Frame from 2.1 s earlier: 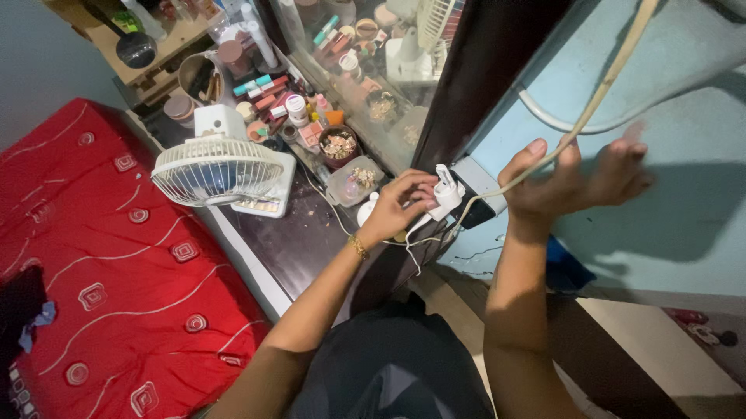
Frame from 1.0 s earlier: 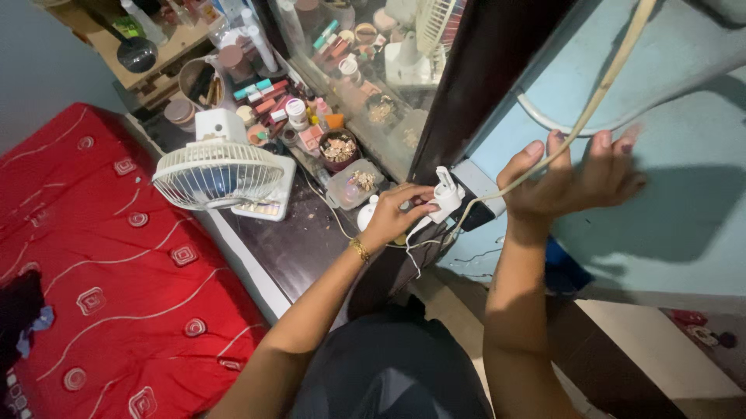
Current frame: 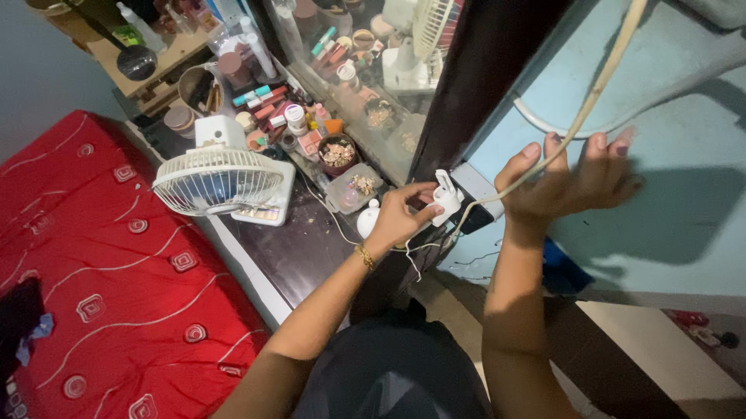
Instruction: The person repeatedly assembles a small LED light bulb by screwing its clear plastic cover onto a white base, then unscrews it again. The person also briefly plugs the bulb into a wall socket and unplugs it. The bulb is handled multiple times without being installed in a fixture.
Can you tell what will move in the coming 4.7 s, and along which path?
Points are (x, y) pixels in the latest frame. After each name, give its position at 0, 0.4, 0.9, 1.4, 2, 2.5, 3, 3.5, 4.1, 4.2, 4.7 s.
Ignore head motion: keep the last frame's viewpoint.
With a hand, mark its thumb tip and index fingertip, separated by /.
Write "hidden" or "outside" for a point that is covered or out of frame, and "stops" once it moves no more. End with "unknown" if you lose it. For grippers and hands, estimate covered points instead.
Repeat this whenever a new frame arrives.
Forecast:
white LED bulb base: (445, 194) (443, 194) (444, 191) (446, 191) (446, 193) (446, 197) (446, 194) (447, 194) (424, 196) (388, 191) (351, 195)
left hand: (442, 210)/(436, 185) (450, 212)/(436, 194) (454, 210)/(439, 195) (453, 210)/(439, 196) (449, 212)/(442, 189) (437, 209)/(443, 194) (443, 213)/(442, 189) (449, 211)/(447, 190) (432, 210)/(421, 195) (400, 203)/(387, 188) (361, 203)/(346, 190)
right hand: (540, 146)/(552, 138) (538, 147)/(549, 139) (540, 143)/(550, 135) (539, 146)/(550, 137) (542, 147)/(552, 141) (539, 148)/(548, 144) (542, 147)/(549, 143) (539, 147)/(550, 140) (540, 148)/(551, 140) (544, 148)/(557, 140) (547, 172)/(567, 162)

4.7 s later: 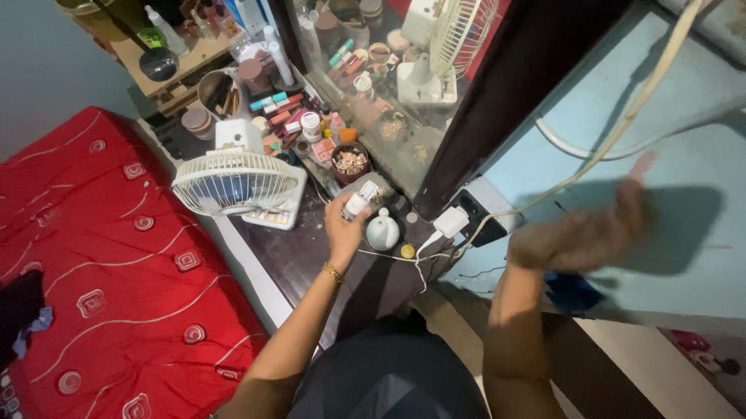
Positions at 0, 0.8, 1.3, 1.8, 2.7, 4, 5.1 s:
white LED bulb base: (358, 203) (373, 204) (376, 207) (353, 190) (357, 193) (382, 215) (387, 217)
clear plastic bulb cover: hidden hidden hidden hidden (390, 194) (454, 187) (436, 221)
left hand: (368, 211)/(353, 197) (375, 216)/(367, 195) (374, 215)/(372, 196) (361, 199)/(346, 183) (370, 202)/(352, 177) (387, 227)/(367, 202) (397, 240)/(383, 190)
right hand: (555, 188)/(574, 179) (366, 196)/(375, 177) (368, 214)/(372, 194) (373, 205)/(386, 174) (399, 197)/(410, 170) (467, 196)/(476, 165) (440, 237)/(452, 206)

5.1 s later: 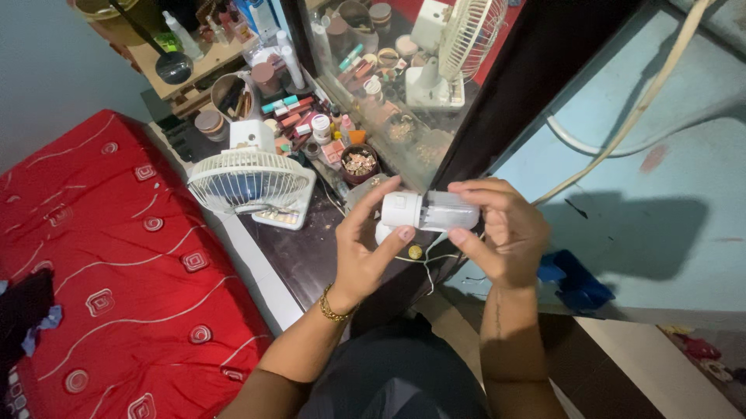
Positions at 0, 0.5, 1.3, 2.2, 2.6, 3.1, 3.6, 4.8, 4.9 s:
white LED bulb base: (401, 209) (401, 207) (409, 225) (416, 226) (417, 224) (424, 224) (424, 223) (411, 214) (409, 209)
clear plastic bulb cover: (450, 212) (447, 214) (456, 223) (463, 224) (462, 224) (467, 224) (466, 225) (452, 221) (450, 218)
left hand: (411, 232)/(398, 183) (413, 229)/(397, 179) (422, 247)/(405, 201) (427, 247)/(412, 201) (430, 247)/(417, 202) (433, 245)/(428, 206) (435, 245)/(424, 203) (422, 232)/(413, 194) (421, 233)/(410, 190)
right hand: (453, 228)/(465, 197) (445, 239)/(462, 202) (449, 253)/(471, 219) (456, 252)/(475, 215) (454, 256)/(472, 218) (462, 253)/(482, 217) (453, 254)/(480, 219) (433, 242)/(450, 203) (435, 248)/(449, 204)

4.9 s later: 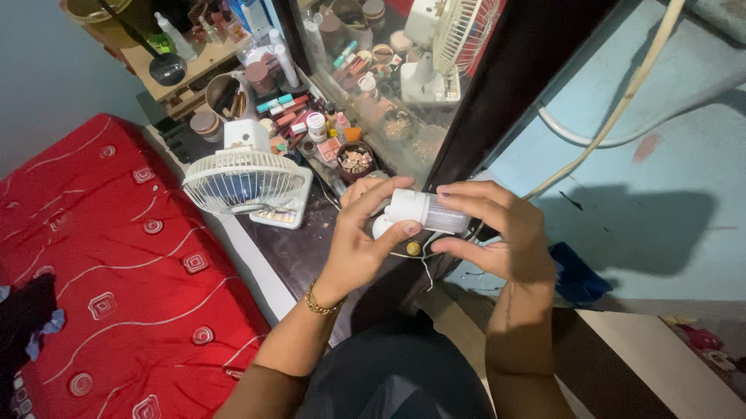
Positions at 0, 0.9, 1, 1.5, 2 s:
white LED bulb base: (407, 206) (389, 214) (376, 211) (373, 205) hidden
clear plastic bulb cover: (448, 214) (418, 213) (399, 208) (382, 199) (380, 197)
left hand: (419, 230)/(408, 187) (397, 234)/(399, 194) (383, 226)/(385, 192) (378, 212)/(371, 192) (378, 203)/(372, 188)
right hand: (433, 245)/(446, 200) (411, 245)/(416, 188) (413, 249)/(417, 184) (423, 239)/(426, 202) (432, 238)/(434, 206)

